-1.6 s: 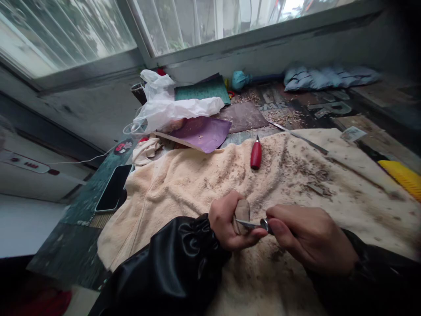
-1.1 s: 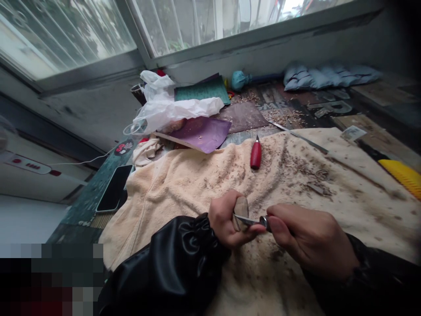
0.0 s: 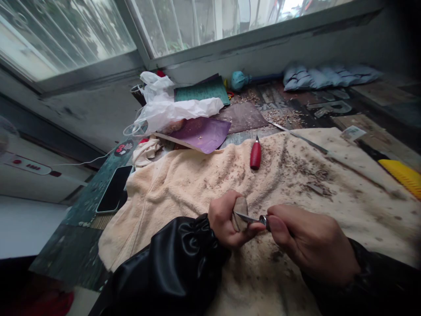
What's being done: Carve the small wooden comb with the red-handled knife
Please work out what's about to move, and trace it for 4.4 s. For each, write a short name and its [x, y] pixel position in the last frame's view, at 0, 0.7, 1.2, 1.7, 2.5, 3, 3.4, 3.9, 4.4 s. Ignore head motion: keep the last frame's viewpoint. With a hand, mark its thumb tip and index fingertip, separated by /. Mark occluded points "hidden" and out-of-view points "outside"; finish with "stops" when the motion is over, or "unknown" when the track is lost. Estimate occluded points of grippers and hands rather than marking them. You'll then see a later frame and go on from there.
small wooden comb: [240, 213] [241, 216] [240, 218] [244, 206] [229, 195] [234, 190] [234, 188] [237, 190] [251, 187]
red-handled carving knife: [269, 222] [270, 219] [286, 204] [274, 195] [274, 188] [288, 176] [277, 190] [270, 190] [299, 172]
left hand: [267, 230]/[244, 215] [266, 226]/[241, 217] [270, 229]/[245, 216] [254, 217]/[242, 189] [233, 189]/[228, 184] [234, 187]/[235, 182] [236, 197]/[234, 180] [237, 200]/[237, 181] [247, 204]/[235, 174]
right hand: [271, 220]/[281, 236] [268, 220]/[278, 233] [288, 201]/[277, 212] [260, 205]/[261, 194] [270, 189]/[269, 190] [285, 186]/[281, 167] [271, 201]/[269, 183] [269, 200]/[268, 183] [281, 181]/[279, 171]

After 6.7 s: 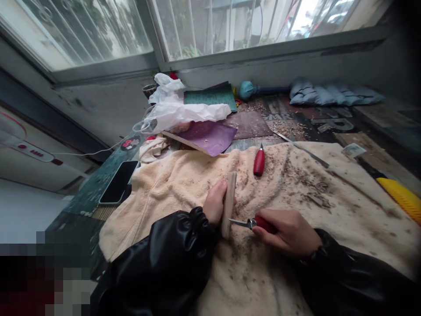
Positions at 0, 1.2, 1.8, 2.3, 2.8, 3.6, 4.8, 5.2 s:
small wooden comb: [229, 205] [233, 213] [233, 216] stops
red-handled carving knife: [259, 224] [254, 226] [254, 225] [252, 226] [254, 225] [263, 210] [258, 218] [265, 209]
left hand: [228, 180]/[234, 189] [236, 189]/[241, 202] [238, 191]/[244, 205] [237, 191]/[243, 204] [241, 193]/[245, 208] [240, 194]/[244, 209] [240, 193]/[244, 206] [241, 193]/[241, 212]
right hand: [253, 227]/[266, 232] [247, 229]/[263, 234] [246, 228]/[261, 234] [245, 230]/[261, 235] [245, 229]/[262, 232] [253, 214]/[269, 219] [250, 222]/[268, 227] [255, 215]/[272, 220]

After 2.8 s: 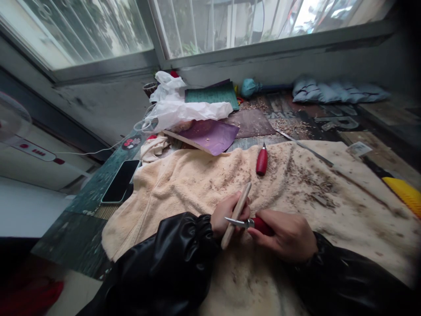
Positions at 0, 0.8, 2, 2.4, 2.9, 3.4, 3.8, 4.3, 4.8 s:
small wooden comb: [236, 215] [236, 216] [235, 214] [238, 216] [241, 227] [238, 218] [239, 223] [237, 219] [238, 223]
red-handled carving knife: [257, 225] [267, 210] [261, 218] [269, 209] [290, 186] [268, 209] [291, 188] [271, 204] [272, 207]
left hand: [244, 192]/[248, 208] [243, 193]/[247, 208] [243, 192]/[247, 206] [244, 193]/[244, 212] [249, 199]/[251, 213] [246, 195]/[244, 218] [250, 199]/[250, 211] [247, 195]/[250, 209] [247, 195]/[251, 210]
right hand: [249, 229]/[265, 232] [257, 214]/[272, 218] [253, 222]/[271, 227] [258, 214]/[275, 220] [278, 189]/[294, 199] [259, 215]/[275, 220] [284, 190]/[292, 199] [263, 208]/[277, 214] [266, 209]/[277, 216]

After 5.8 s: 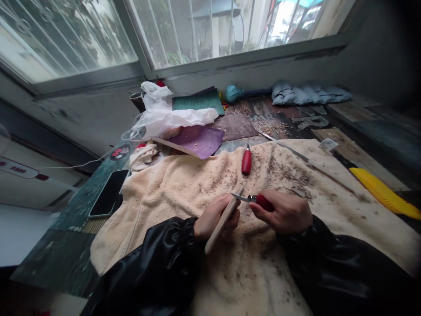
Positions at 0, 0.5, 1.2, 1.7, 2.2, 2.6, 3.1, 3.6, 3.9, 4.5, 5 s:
small wooden comb: [223, 221] [222, 224] [210, 204] [212, 203] [213, 199] [215, 198] [216, 198] [217, 197] [217, 197] hidden hidden
red-handled carving knife: [259, 200] [261, 200] [257, 181] [253, 186] [238, 213] [236, 222] [238, 221] [239, 218] [241, 221] [244, 208] [245, 210]
left hand: [234, 197]/[235, 209] [235, 199]/[234, 213] [220, 187]/[221, 193] [216, 183]/[221, 191] [212, 179]/[218, 190] [213, 182]/[218, 193] unknown
right hand: [249, 206]/[265, 209] [258, 197]/[270, 202] [245, 191]/[248, 188] [241, 194]/[244, 191] [234, 220]/[236, 218] [230, 229]/[245, 232] [231, 227]/[248, 229] [233, 225]/[247, 227] [233, 226]/[248, 229] [236, 214]/[250, 217] [238, 217]/[250, 219]

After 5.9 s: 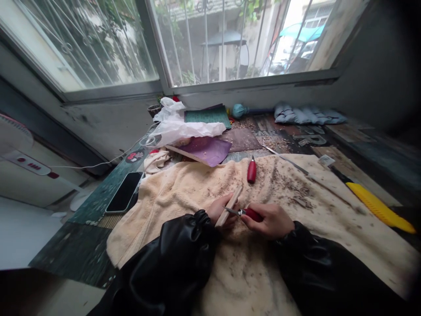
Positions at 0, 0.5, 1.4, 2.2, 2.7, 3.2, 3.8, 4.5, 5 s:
small wooden comb: [228, 207] [228, 207] [228, 211] [227, 211] [228, 211] [232, 214] [250, 206] [251, 203] [235, 196]
red-handled carving knife: [248, 212] [257, 204] [256, 203] [255, 204] [261, 201] [271, 190] [273, 188] [277, 189] [258, 199]
left hand: [235, 193]/[232, 208] [233, 194]/[234, 206] [237, 195]/[238, 206] [236, 192]/[237, 207] [238, 194]/[241, 206] [237, 194]/[239, 205] [251, 211]/[247, 198] [253, 210]/[250, 205] [233, 188]/[234, 202]
right hand: [241, 218]/[254, 221] [251, 205]/[262, 211] [249, 205]/[261, 210] [250, 207]/[262, 212] [256, 201]/[266, 208] [267, 189]/[274, 204] [258, 195]/[260, 194] [262, 193]/[263, 189] [255, 202]/[251, 199]

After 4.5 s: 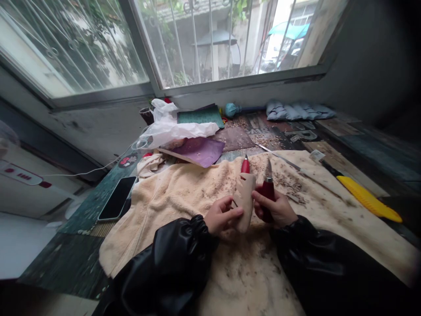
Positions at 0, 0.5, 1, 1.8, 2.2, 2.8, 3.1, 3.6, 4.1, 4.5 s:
small wooden comb: [244, 203] [228, 196] [226, 196] [227, 196] [227, 197] [227, 197] [228, 199] [230, 199] stops
red-handled carving knife: [268, 187] [251, 198] [243, 207] [245, 205] [249, 202] [244, 207] [257, 194] [249, 205] [256, 198] [258, 196]
left hand: [245, 210]/[243, 205] [225, 189]/[227, 202] [221, 187]/[223, 210] [223, 189]/[224, 211] [224, 191]/[224, 211] [225, 189]/[223, 213] [226, 193]/[224, 211] [227, 193]/[226, 212] [228, 194]/[225, 213] [230, 195]/[227, 214]
right hand: [254, 192]/[255, 188] [247, 201]/[244, 198] [239, 212]/[244, 213] [240, 209]/[253, 212] [242, 207]/[255, 211] [239, 211]/[252, 215] [249, 200]/[260, 205] [246, 206]/[257, 209] [250, 199]/[263, 205] [253, 197]/[265, 202]

